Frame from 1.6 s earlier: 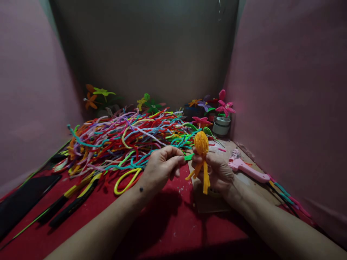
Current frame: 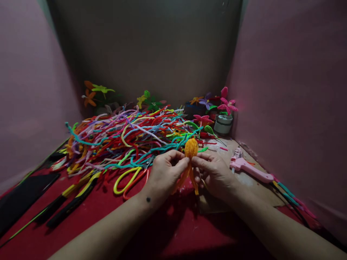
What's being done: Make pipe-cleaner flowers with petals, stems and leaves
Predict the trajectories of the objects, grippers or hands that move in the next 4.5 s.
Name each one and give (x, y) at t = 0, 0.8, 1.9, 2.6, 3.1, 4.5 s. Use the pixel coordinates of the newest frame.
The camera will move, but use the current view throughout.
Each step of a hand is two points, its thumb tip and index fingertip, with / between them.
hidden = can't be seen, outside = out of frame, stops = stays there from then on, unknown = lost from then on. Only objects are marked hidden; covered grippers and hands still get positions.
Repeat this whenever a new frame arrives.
orange pipe-cleaner flower bud: (191, 150) (192, 150) (198, 147) (199, 147) (196, 156) (200, 126)
left hand: (190, 158)/(188, 164) (189, 160)/(189, 165) (198, 163)/(200, 169) (203, 171)/(208, 177) (198, 171)/(197, 170) (192, 159)/(185, 172)
right hand: (192, 159)/(189, 161) (191, 159)/(190, 166) (195, 155)/(195, 162) (196, 156)/(197, 163) (195, 163)/(191, 169) (197, 133)/(195, 139)

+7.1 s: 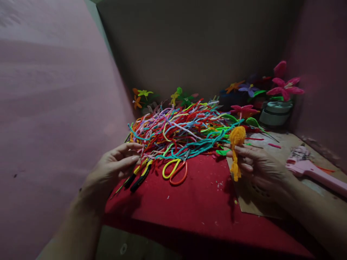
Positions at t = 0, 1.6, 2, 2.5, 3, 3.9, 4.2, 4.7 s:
orange pipe-cleaner flower bud: (237, 139) hidden (246, 134) (245, 135) (246, 135) (238, 136) (239, 137) (246, 134)
left hand: (140, 159)/(140, 149) (232, 161)/(231, 165) (230, 164)/(230, 166) (228, 162)/(229, 168) (232, 163)/(231, 173) (227, 159)/(226, 163) (225, 159)/(224, 163) (233, 158)/(229, 155)

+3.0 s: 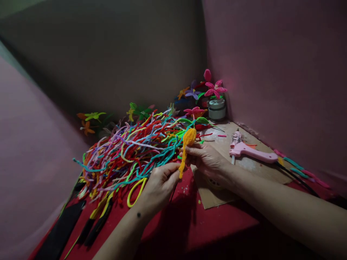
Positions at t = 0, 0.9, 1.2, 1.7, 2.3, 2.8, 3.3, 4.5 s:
left hand: (183, 171)/(186, 181) (181, 167)/(183, 170) (180, 168)/(181, 171) (185, 164)/(182, 163) (190, 157)/(192, 162) (191, 156)/(185, 149) (186, 157)/(185, 152) (185, 157)/(185, 152)
right hand: (184, 149)/(184, 149) (183, 152)/(181, 154) (183, 153)/(181, 157) (183, 151)/(182, 149) (186, 148)/(186, 148) (185, 147)/(184, 148) (186, 147)/(183, 149) (188, 142)/(187, 146)

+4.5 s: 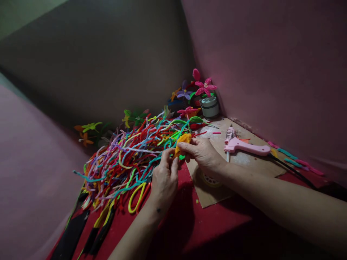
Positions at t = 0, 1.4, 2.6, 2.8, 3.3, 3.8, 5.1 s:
orange pipe-cleaner flower bud: (183, 142) (183, 143) (185, 142) (181, 141) (181, 143) (180, 145) (160, 145)
yellow and white thread spool: (211, 178) (211, 178) (211, 178) (211, 178) (211, 178) (211, 178) (191, 162)
left hand: (179, 159)/(179, 154) (175, 160)/(178, 158) (182, 153)/(182, 160) (180, 153)/(179, 161) (178, 155)/(178, 163) (178, 156)/(179, 163) (165, 153)/(171, 156)
right hand: (178, 145)/(179, 149) (177, 150)/(177, 148) (179, 149)/(180, 147) (179, 151)/(179, 147) (179, 151)/(179, 149) (178, 154)/(177, 150) (192, 166)/(184, 151)

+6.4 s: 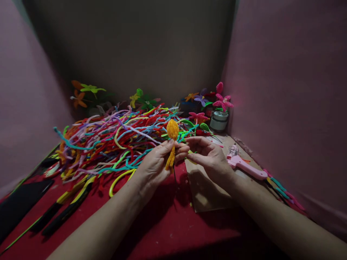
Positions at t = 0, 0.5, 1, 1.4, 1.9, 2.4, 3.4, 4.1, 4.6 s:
orange pipe-cleaner flower bud: (172, 132) (175, 133) (186, 140) (190, 140) (192, 142) (193, 142) (197, 144) stops
yellow and white thread spool: (194, 158) (200, 167) (201, 165) (199, 167) (198, 166) (197, 167) (196, 167) (199, 165) (200, 169)
thin dark stem wire: (175, 174) (176, 177) (176, 181) (176, 185) hidden hidden hidden hidden hidden
left hand: (175, 143)/(180, 144) (178, 144)/(183, 147) (189, 149)/(189, 159) (192, 150)/(194, 159) (191, 154)/(190, 165) (192, 152)/(190, 163) (189, 159)/(189, 160) (191, 156)/(190, 162) (193, 157)/(190, 164)
right hand: (187, 155)/(187, 143) (192, 153)/(190, 158) (191, 152)/(191, 158) (190, 151)/(192, 158) (190, 153)/(189, 159) (191, 156)/(185, 153) (191, 155)/(188, 150) (193, 154)/(188, 151) (195, 154)/(191, 154)

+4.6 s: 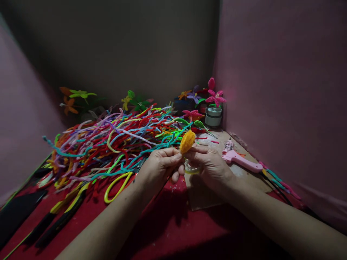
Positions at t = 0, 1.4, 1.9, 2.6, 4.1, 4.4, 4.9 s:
left hand: (185, 156)/(182, 162) (178, 157)/(181, 157) (177, 157)/(181, 159) (175, 156)/(177, 160) (185, 158)/(187, 170) (185, 156)/(184, 159) (182, 158)/(184, 161)
right hand: (186, 153)/(182, 152) (184, 152)/(182, 149) (183, 153)/(178, 151) (185, 160)/(179, 154) (186, 157)/(184, 159) (186, 153)/(186, 157) (188, 152)/(182, 151)

